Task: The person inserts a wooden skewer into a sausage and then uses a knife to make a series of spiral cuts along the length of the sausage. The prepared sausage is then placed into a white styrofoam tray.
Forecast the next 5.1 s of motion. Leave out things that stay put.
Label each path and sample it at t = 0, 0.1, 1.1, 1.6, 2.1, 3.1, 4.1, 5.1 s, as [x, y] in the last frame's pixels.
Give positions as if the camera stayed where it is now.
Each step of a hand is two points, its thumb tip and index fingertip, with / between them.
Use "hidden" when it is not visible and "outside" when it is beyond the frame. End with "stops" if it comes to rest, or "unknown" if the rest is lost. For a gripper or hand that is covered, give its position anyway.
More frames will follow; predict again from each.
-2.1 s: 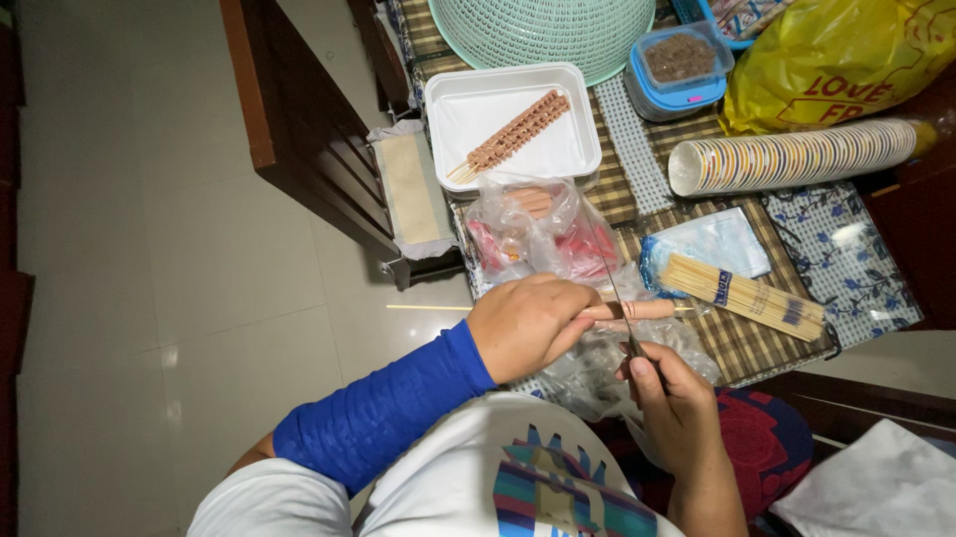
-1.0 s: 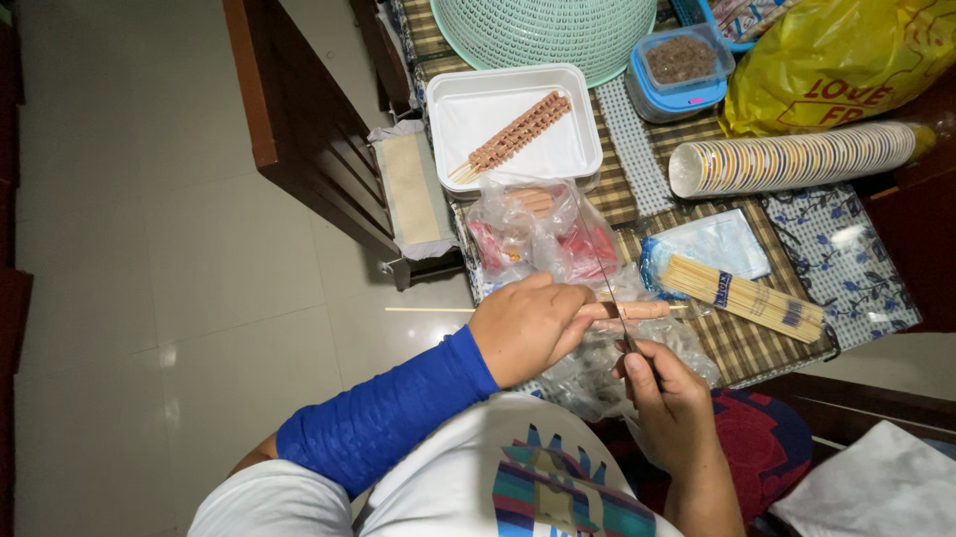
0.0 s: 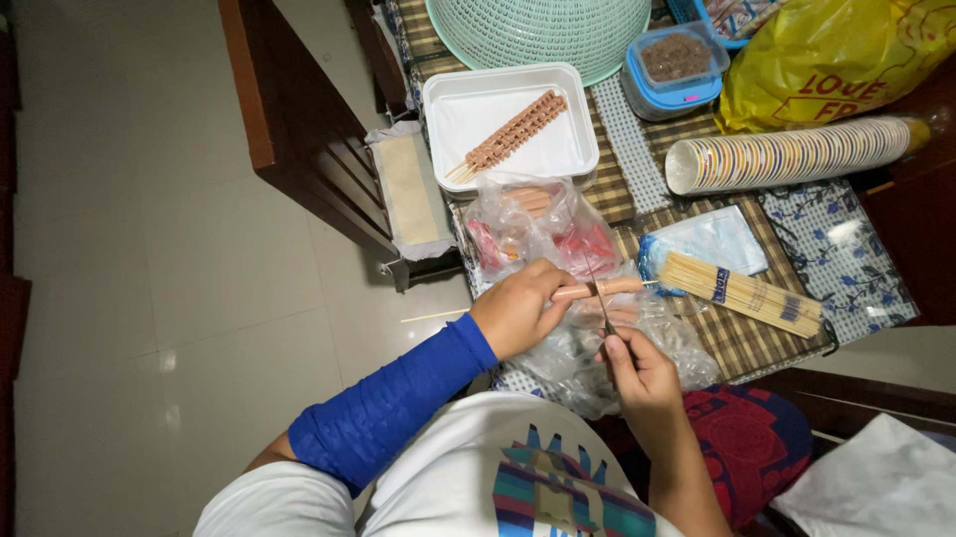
left hand: [566, 301]/[571, 286] [566, 301]/[570, 287] [582, 297]/[588, 284] [580, 312]/[590, 288] [580, 312]/[587, 300] [576, 294]/[578, 279] [581, 307]/[584, 292] [587, 305]/[586, 293]
right hand: [610, 344]/[598, 336] [610, 345]/[598, 340] [623, 354]/[610, 349] [624, 354]/[610, 346] [624, 354]/[610, 345] [624, 361]/[614, 352] [621, 353]/[610, 347] [621, 353]/[610, 345]

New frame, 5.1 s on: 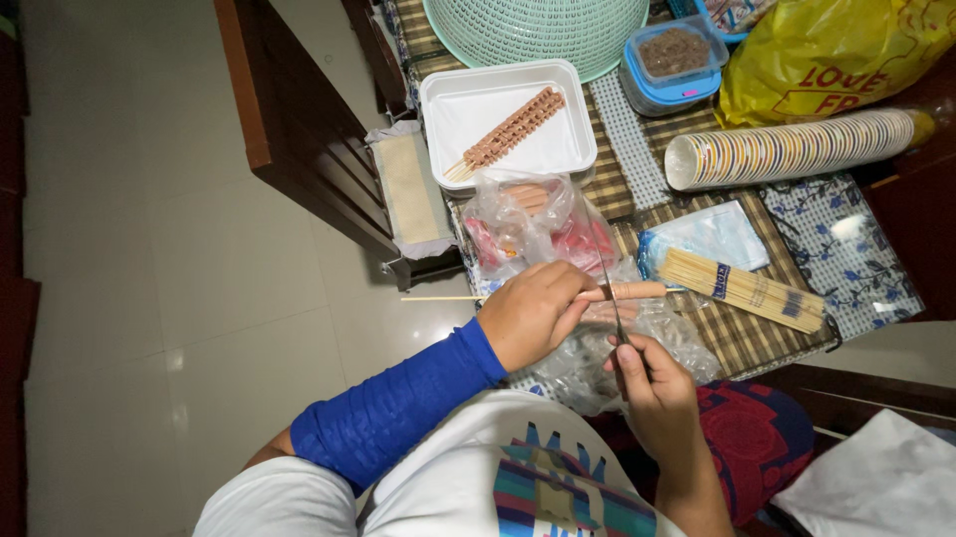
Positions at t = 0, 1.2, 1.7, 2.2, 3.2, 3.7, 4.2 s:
large black-handled kitchen knife: [614, 306] [618, 304] [647, 295] [618, 296] stops
right hand: [622, 351]/[611, 343] [627, 348]/[609, 343] [645, 366]/[657, 347] [631, 367]/[637, 345] stops

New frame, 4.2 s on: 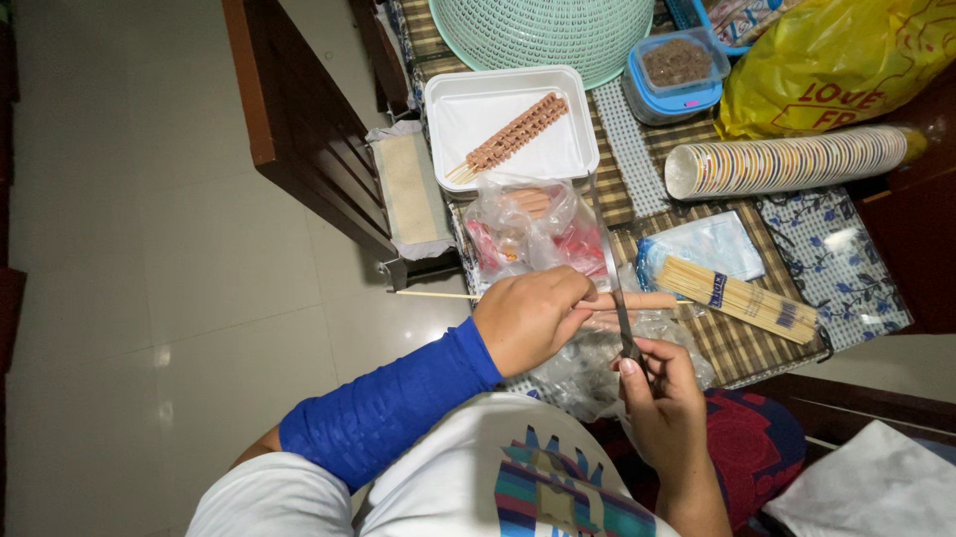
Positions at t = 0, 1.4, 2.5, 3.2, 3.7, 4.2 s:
sausage on a wooden skewer: [617, 301] [624, 306] [623, 301] [642, 309] [638, 296] [641, 305]
large black-handled kitchen knife: [618, 298] [621, 300] [787, 290] [802, 256] [625, 312] [624, 312]
left hand: [586, 314]/[583, 298] [593, 314]/[590, 305] [589, 311]/[590, 294] [595, 332]/[598, 314] [595, 313]/[598, 315] [595, 321]/[591, 321]
right hand: [626, 367]/[632, 345] [629, 366]/[636, 343] [699, 344]/[710, 322] [729, 300]/[720, 305] [650, 362]/[649, 347] [648, 360]/[647, 347]

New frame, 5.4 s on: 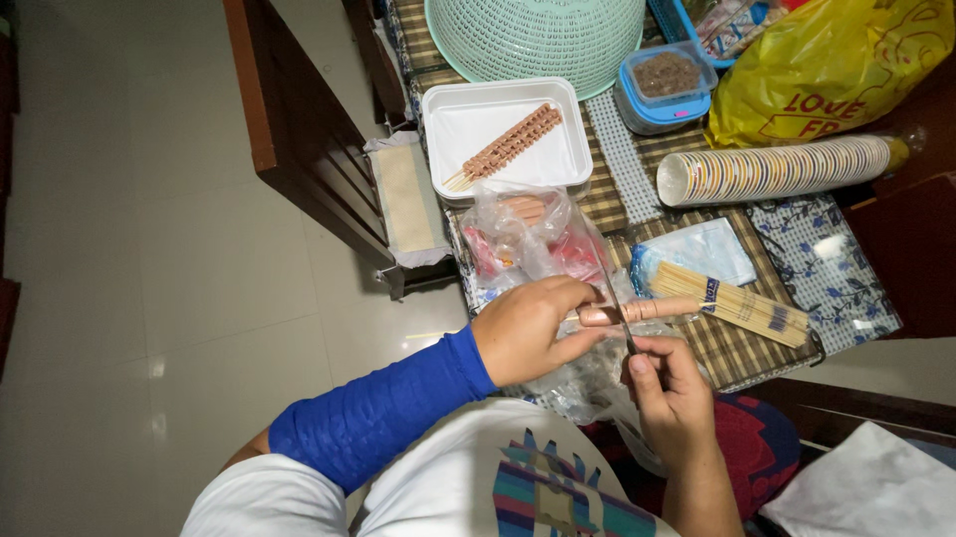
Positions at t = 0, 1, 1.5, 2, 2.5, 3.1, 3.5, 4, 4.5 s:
sausage on a wooden skewer: [639, 310] [638, 311] [641, 310] [630, 305] [615, 304] [640, 317] [639, 298] [641, 304] [638, 307]
large black-handled kitchen knife: [620, 316] [618, 317] [620, 317] [617, 310] [703, 309] [786, 271] [623, 310] stops
left hand: [598, 334]/[591, 311] [595, 321]/[589, 314] [596, 332]/[590, 311] [595, 327]/[591, 315] [581, 321]/[575, 307] [588, 338]/[594, 331] [588, 320]/[595, 312] [592, 323]/[593, 320] [593, 329]/[582, 320]
right hand: [635, 361]/[634, 345] [630, 359]/[631, 341] [629, 359]/[632, 340] [623, 353]/[624, 339] [672, 340]/[684, 327] [737, 308]/[730, 308] [643, 364]/[638, 350] [642, 362]/[639, 348] [633, 358]/[631, 342]

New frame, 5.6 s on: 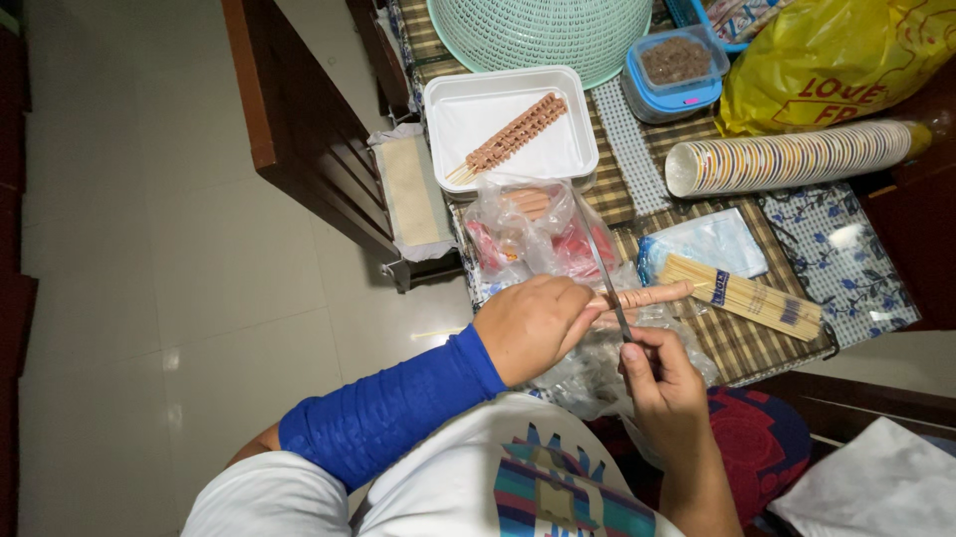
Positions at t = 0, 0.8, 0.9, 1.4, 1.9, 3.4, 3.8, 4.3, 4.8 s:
large black-handled kitchen knife: [615, 301] [803, 281] [810, 269] [749, 269] [606, 309] stops
left hand: [599, 315]/[581, 310] [597, 326]/[587, 310] [601, 331]/[590, 316] [586, 312]/[588, 303] [578, 315]/[586, 318] [592, 329]/[583, 313] [591, 321]/[573, 317] [596, 328]/[581, 315] [598, 320]/[581, 312]
right hand: [626, 351]/[627, 334] [711, 322]/[718, 312] [727, 308]/[724, 308] [735, 318]/[726, 309] [631, 358]/[634, 340] [627, 352]/[626, 331] stops

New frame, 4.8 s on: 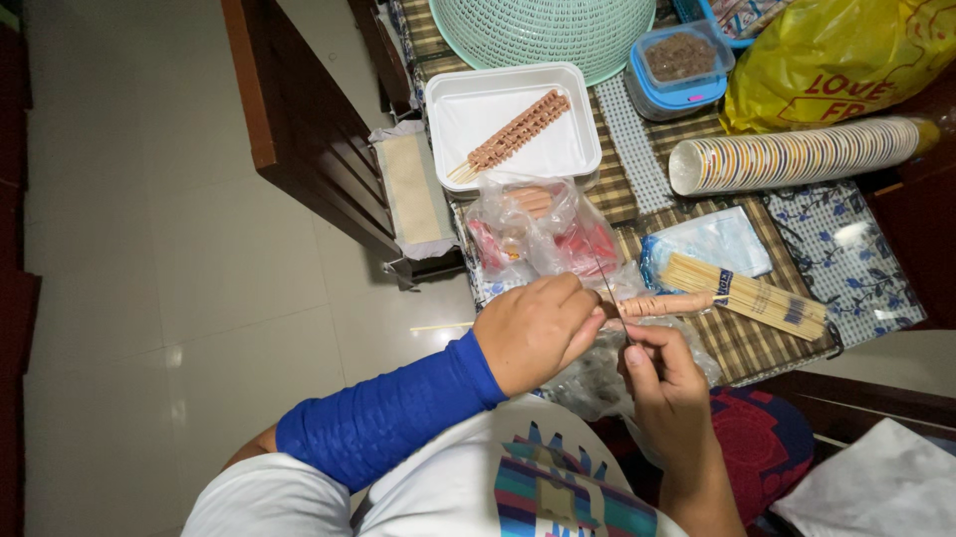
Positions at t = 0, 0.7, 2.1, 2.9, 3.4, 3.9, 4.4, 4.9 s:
large black-handled kitchen knife: [615, 306] [614, 308] [611, 307] [807, 286] [786, 268] [614, 308] stops
right hand: [631, 352]/[628, 334] [628, 356]/[624, 336] [620, 349]/[616, 331] [724, 307]/[719, 309] [747, 316]/[748, 307] [630, 361]/[631, 341] stops

